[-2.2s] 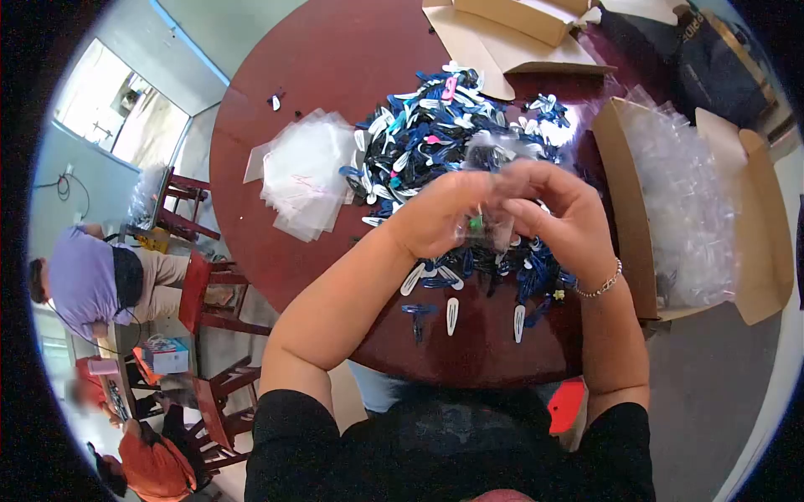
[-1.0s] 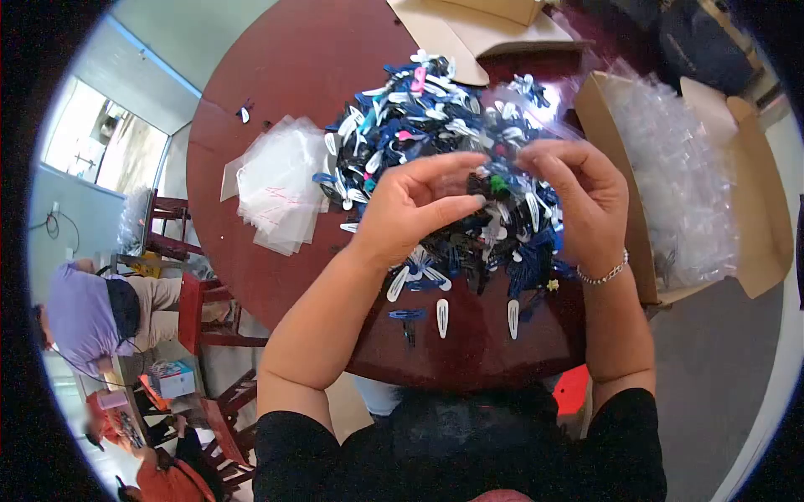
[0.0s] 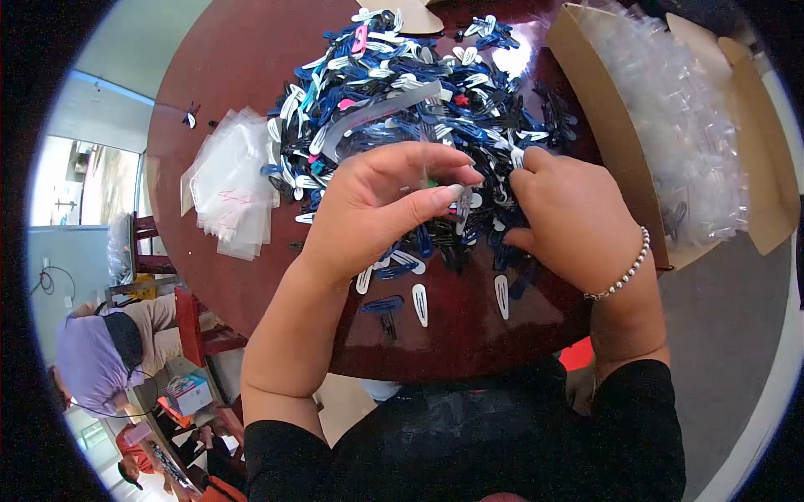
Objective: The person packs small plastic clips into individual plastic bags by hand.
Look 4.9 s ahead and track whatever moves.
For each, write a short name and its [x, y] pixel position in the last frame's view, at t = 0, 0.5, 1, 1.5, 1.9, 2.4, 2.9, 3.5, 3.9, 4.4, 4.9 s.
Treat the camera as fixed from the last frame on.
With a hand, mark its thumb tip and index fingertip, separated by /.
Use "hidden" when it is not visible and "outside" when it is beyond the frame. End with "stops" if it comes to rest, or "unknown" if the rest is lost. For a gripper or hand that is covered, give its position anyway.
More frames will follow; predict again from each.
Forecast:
clear plastic bag filled with clips: [408, 141] [403, 133] [425, 146] [411, 135] [416, 136] [423, 137] [446, 169] [441, 182] [660, 184] [672, 206] hidden
black snap hair clip: hidden [502, 150] [526, 107] hidden hidden hidden hidden hidden hidden hidden hidden
left hand: [447, 196]/[464, 155] [445, 194]/[461, 160] [456, 204]/[473, 175] [452, 199]/[466, 170] [451, 200]/[467, 174] [458, 201]/[471, 178] [468, 225]/[481, 188] [465, 233]/[477, 188] [467, 224]/[481, 186] [469, 226]/[485, 196] [481, 236]/[488, 204]
right hand: [521, 234]/[526, 203] [518, 162]/[521, 143] [517, 126]/[510, 132] [553, 153]/[542, 126] [525, 184]/[541, 171] [533, 178]/[548, 172] [476, 170]/[501, 158] [461, 186]/[467, 173] [687, 181]/[686, 186] [666, 217]/[679, 209] [634, 238]/[647, 226]

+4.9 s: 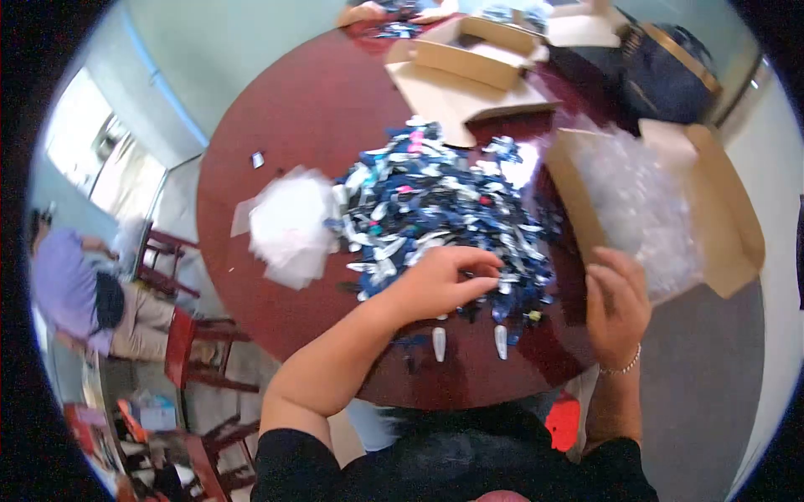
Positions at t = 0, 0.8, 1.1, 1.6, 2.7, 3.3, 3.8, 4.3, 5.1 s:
left hand: [492, 286]/[497, 268] [480, 278]/[470, 264] [462, 257]/[452, 219] [450, 239]/[444, 199] [446, 224]/[444, 203] [373, 215]/[368, 200] [349, 249]/[334, 247] [334, 238]/[331, 236] [297, 289]/[287, 286]
right hand: [590, 277]/[596, 267] [517, 227]/[523, 197] [504, 234]/[514, 207] [479, 217]/[478, 190] [465, 204]/[457, 188] [471, 194]/[463, 180] [482, 192]/[471, 175] [516, 184]/[496, 163] [574, 239]/[567, 217]

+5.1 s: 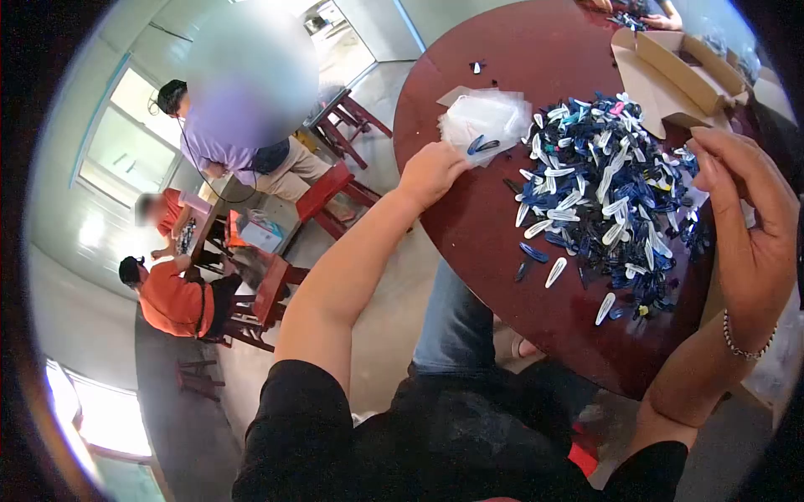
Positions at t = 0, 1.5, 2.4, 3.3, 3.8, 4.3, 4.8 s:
small clear plastic bag: [477, 148] [537, 190] [512, 213] [494, 253] [518, 262] [518, 263] [510, 269]
left hand: [468, 168]/[461, 162] [528, 197]/[541, 197] [507, 235]/[503, 231] [509, 274]/[510, 272] [525, 275]/[522, 271] [523, 275]/[523, 272] [516, 274]/[510, 275]
right hand: [701, 151]/[698, 128] [562, 171]/[561, 150] [524, 222]/[512, 195] [506, 254]/[494, 238] [512, 254]/[512, 247] [508, 245]/[509, 240] [504, 257]/[500, 247]

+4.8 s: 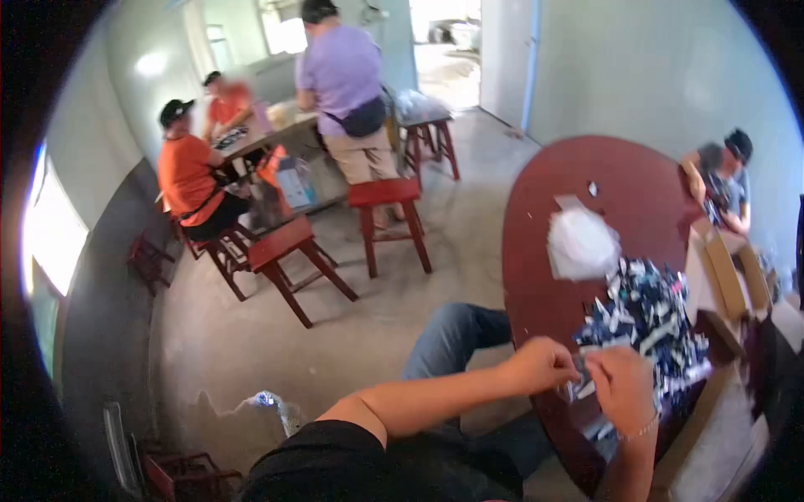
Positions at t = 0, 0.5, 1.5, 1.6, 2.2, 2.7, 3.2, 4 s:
small clear plastic bag: [580, 374] [574, 371] [568, 359] [567, 361] [579, 301] [583, 311] [588, 330] [585, 345]
left hand: [575, 378]/[567, 376] [574, 377]/[573, 376] [566, 369]/[597, 337] [572, 374]/[595, 349] [577, 315]/[576, 301] [576, 321]/[580, 306] [573, 331]/[582, 316] [573, 343]/[589, 324]
right hand: [592, 366]/[592, 358] [588, 369]/[588, 359] [569, 390]/[567, 370] [571, 397]/[569, 376] [587, 364]/[588, 357] [628, 353]/[630, 351] [609, 382]/[610, 375] [635, 369]/[636, 358]

